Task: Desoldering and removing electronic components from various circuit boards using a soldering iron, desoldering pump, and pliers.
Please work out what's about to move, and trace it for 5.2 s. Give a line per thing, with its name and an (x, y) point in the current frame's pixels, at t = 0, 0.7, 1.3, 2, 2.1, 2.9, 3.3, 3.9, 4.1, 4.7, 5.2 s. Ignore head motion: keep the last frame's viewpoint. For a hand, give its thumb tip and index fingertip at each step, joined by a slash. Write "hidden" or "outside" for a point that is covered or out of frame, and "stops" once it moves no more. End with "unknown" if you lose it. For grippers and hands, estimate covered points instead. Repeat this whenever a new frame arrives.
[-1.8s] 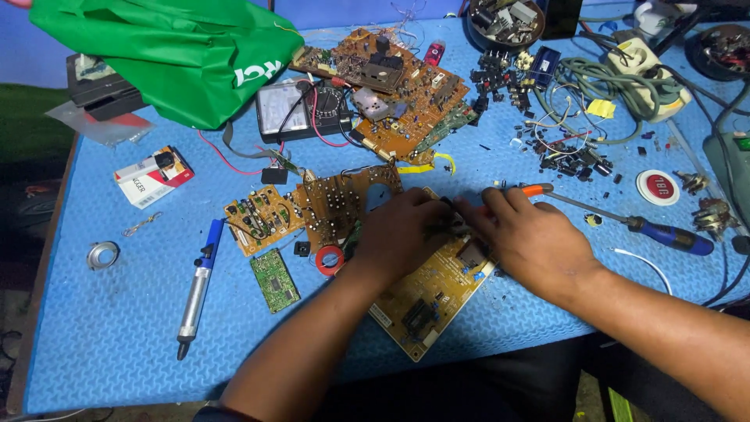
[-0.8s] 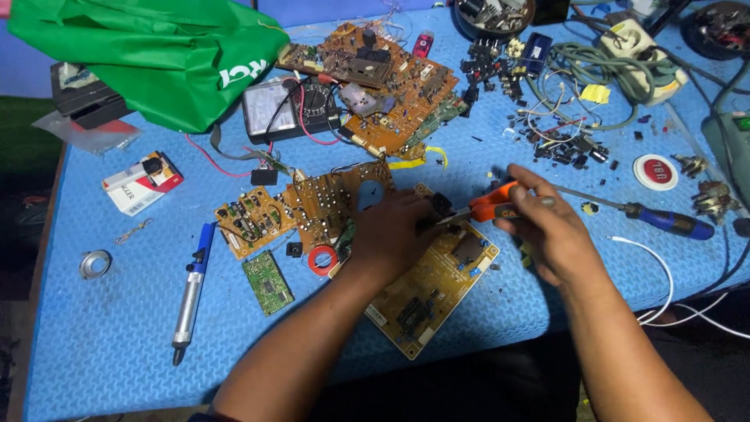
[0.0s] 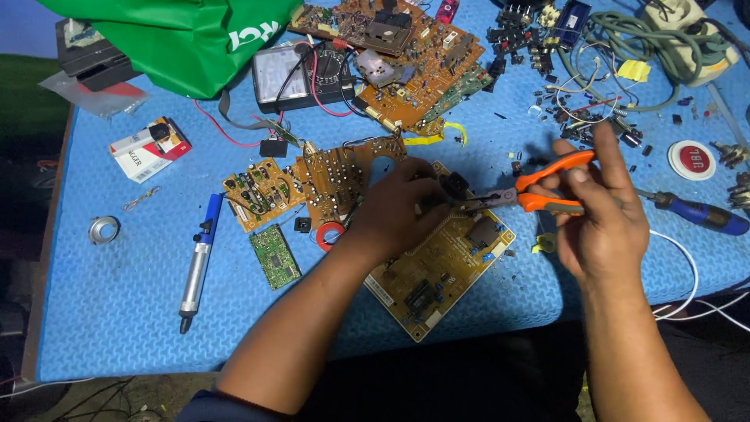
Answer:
orange-handled pliers: (530, 195) (516, 201) (517, 204) (515, 207) (514, 207) (515, 204) (517, 209) (502, 197) (506, 204) (506, 211) (513, 201)
right hand: (576, 177)/(600, 130) (564, 185)/(584, 144) (568, 187)/(586, 156) (559, 192)/(580, 163) (558, 192)/(579, 163) (541, 194)/(570, 172) (551, 193)/(567, 182) (542, 161)/(549, 158) (553, 181)/(563, 170) (549, 190)/(563, 180) (579, 172)/(586, 146)

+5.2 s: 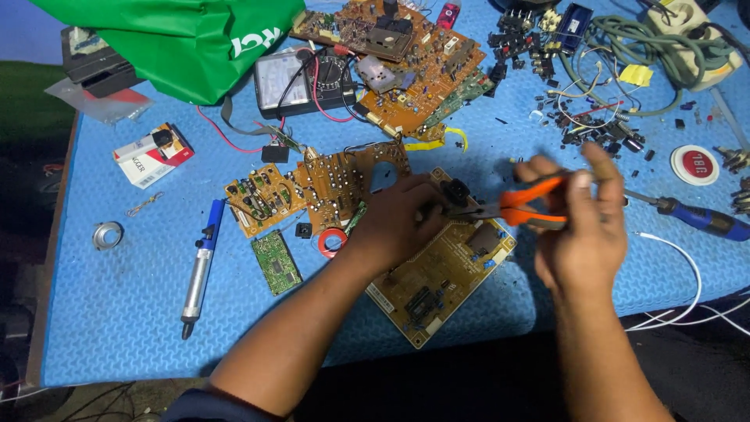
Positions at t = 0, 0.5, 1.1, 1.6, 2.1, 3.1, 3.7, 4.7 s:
orange-handled pliers: (516, 207) (565, 182) (550, 201) (572, 207) stops
small black electronic component: hidden hidden (413, 158) (444, 181) (440, 186) (446, 190) hidden hidden
left hand: (440, 213)/(443, 205) (418, 170)/(432, 162) (404, 165)/(412, 148) (425, 184)/(437, 165) (429, 188)/(436, 170) (431, 177)/(433, 158) (444, 196)/(442, 184) (410, 193)/(408, 187)
right hand: (583, 178)/(590, 152) (625, 169)/(631, 172) (560, 210)/(575, 191) (470, 190)/(472, 157) (449, 199)/(453, 170) (455, 198)/(463, 158) (493, 188)/(491, 175) (646, 251)/(634, 239)

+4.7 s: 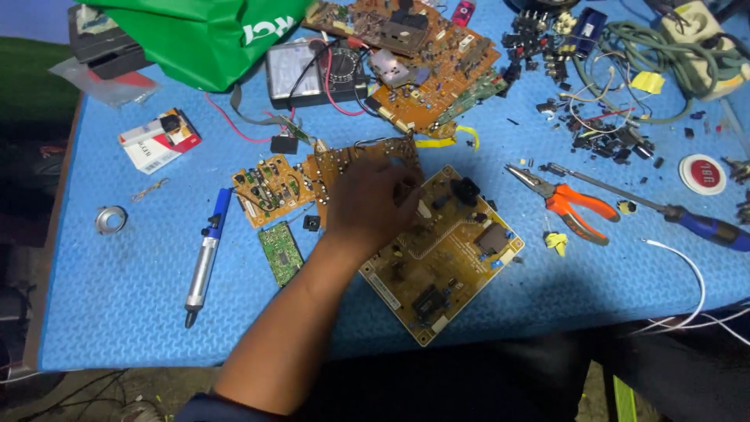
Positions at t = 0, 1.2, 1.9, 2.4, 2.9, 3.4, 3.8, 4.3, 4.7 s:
large yellow power supply board: (439, 256) (460, 217) (490, 196) (492, 196) (498, 194) (499, 187) (496, 185) (494, 185) (489, 187)
left hand: (419, 188)/(417, 182) (465, 188)/(442, 148) (496, 164)/(476, 114) (508, 161)/(476, 110) (524, 166)/(490, 101) (564, 213)/(490, 91) (568, 215)/(486, 91) (559, 210)/(474, 100) (545, 195)/(471, 102)
right hand: (656, 250)/(643, 238) (505, 237)/(554, 175) (525, 225)/(588, 160) (532, 226)/(591, 152) (532, 227)/(581, 169) (527, 223)/(586, 171) (520, 230)/(589, 177) stops

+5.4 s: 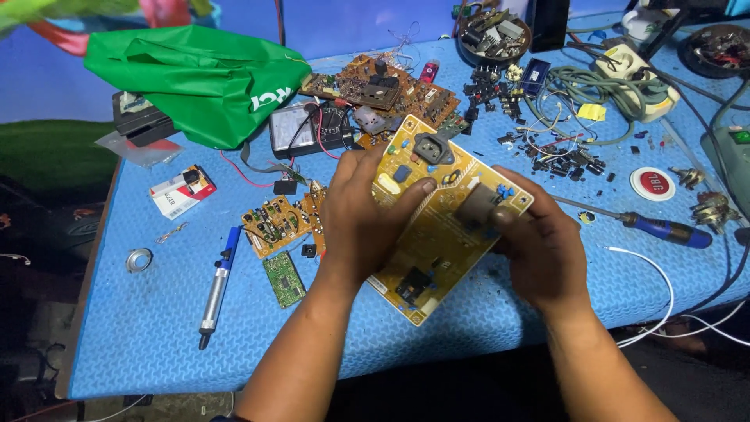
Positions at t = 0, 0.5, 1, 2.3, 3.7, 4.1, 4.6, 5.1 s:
large yellow power supply board: (427, 219) (417, 221) (422, 221) (418, 221) (412, 217) (406, 218) (402, 223) (396, 219)
left hand: (429, 185)/(389, 145) (430, 191)/(389, 142) (437, 195)/(395, 140) (448, 200)/(419, 141) (430, 189)/(407, 139) (441, 189)/(437, 177) (443, 195)/(438, 195) (419, 190)/(411, 150)
right hand: (492, 212)/(499, 170) (507, 211)/(494, 187) (524, 213)/(503, 193) (515, 220)/(497, 211) (493, 234)/(483, 209) (491, 238)/(478, 213) (488, 245)/(475, 219) (484, 241)/(472, 217)

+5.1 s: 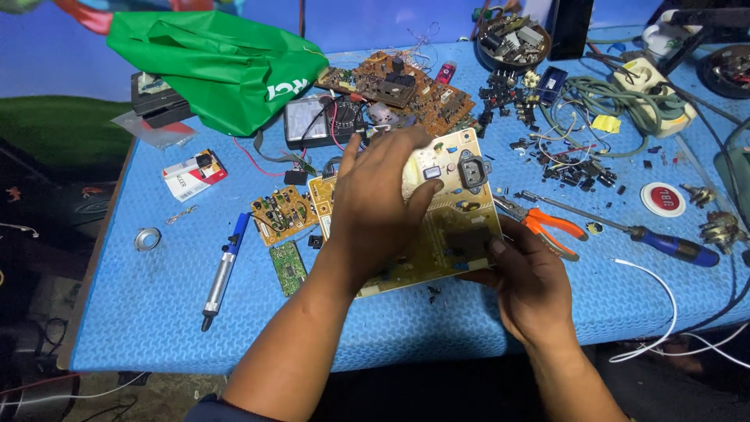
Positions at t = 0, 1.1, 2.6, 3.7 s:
large yellow power supply board: (409, 216) (413, 210) (440, 187) (445, 132)
left hand: (435, 189)/(431, 148) (439, 185)/(446, 154) (384, 216)/(391, 180) (362, 194)/(373, 170)
right hand: (495, 244)/(484, 219) (499, 241)/(490, 217) (525, 224)/(505, 199) (525, 192)/(519, 148)

